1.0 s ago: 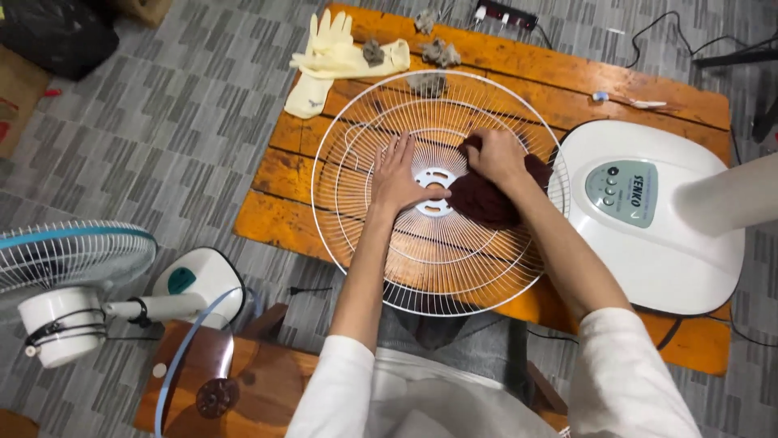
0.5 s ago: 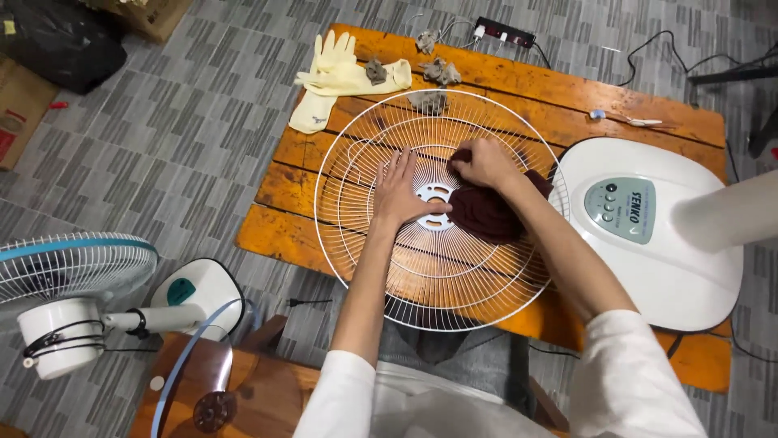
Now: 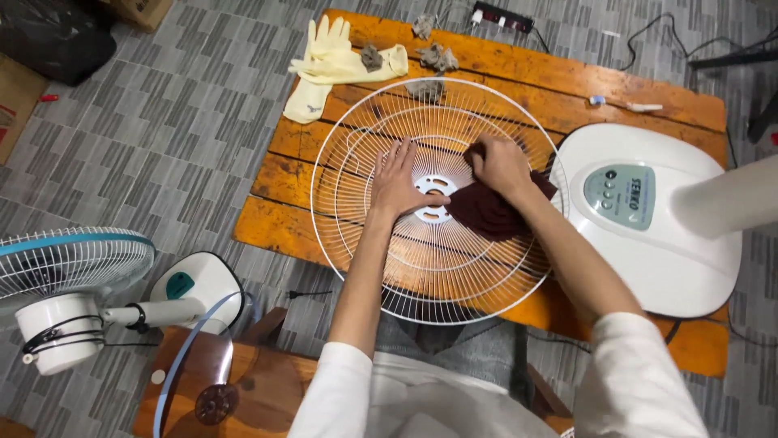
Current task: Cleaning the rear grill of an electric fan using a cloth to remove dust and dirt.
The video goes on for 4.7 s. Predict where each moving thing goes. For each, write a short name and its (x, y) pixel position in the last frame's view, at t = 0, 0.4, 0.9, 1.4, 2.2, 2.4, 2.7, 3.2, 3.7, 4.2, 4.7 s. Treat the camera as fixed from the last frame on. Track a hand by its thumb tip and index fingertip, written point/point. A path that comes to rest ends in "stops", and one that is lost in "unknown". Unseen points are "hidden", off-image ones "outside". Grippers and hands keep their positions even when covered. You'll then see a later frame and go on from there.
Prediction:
dark maroon cloth: (492, 208) (496, 208) (496, 206) (499, 220) (498, 218) (495, 224) (500, 232) (509, 231) (513, 242) (519, 258) (487, 233)
white wire rear fan grill: (435, 200) (437, 198) (436, 194) (437, 194) (437, 191) (438, 191) (439, 190) (439, 190) (438, 189) (445, 199) (451, 196)
left hand: (454, 199)/(416, 145) (454, 196)/(417, 142) (454, 193)/(416, 140) (455, 194)/(417, 139) (455, 192)/(417, 136) (455, 192)/(419, 136) (456, 193)/(419, 136) (455, 190)/(418, 134) (455, 188)/(417, 134) (420, 139)/(417, 130) (346, 213)/(328, 210)
right hand: (477, 157)/(480, 149) (480, 165)/(479, 158) (485, 161)/(489, 148) (463, 183)/(462, 172) (485, 179)/(490, 170) (479, 187)/(477, 178) (466, 200)/(466, 189) (490, 201)/(490, 188) (496, 217)/(493, 206) (465, 243)/(458, 229) (389, 215)/(384, 205)

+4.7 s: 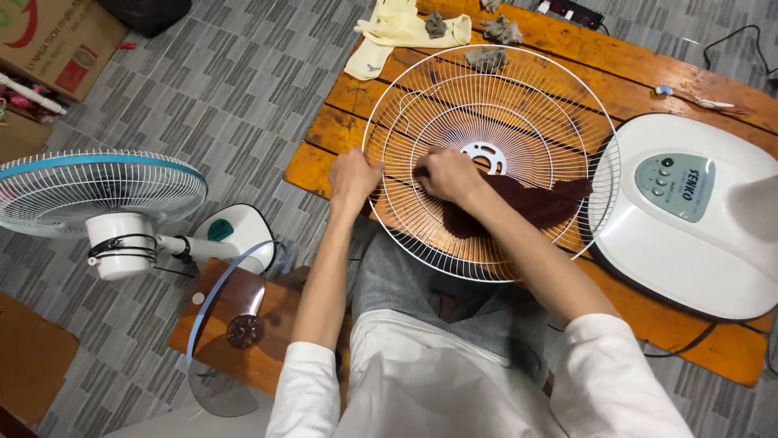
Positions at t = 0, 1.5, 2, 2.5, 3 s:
dark maroon cloth: (520, 204) (595, 206) (593, 205) (583, 201) (582, 203)
left hand: (385, 169)/(368, 166) (512, 154)/(506, 126) (514, 150)/(508, 123) (514, 153)/(509, 127) (517, 156)/(513, 128)
right hand: (425, 178)/(421, 169) (518, 236)/(511, 226) (521, 245)/(515, 237) (505, 237)/(499, 239) (506, 227)/(495, 223)

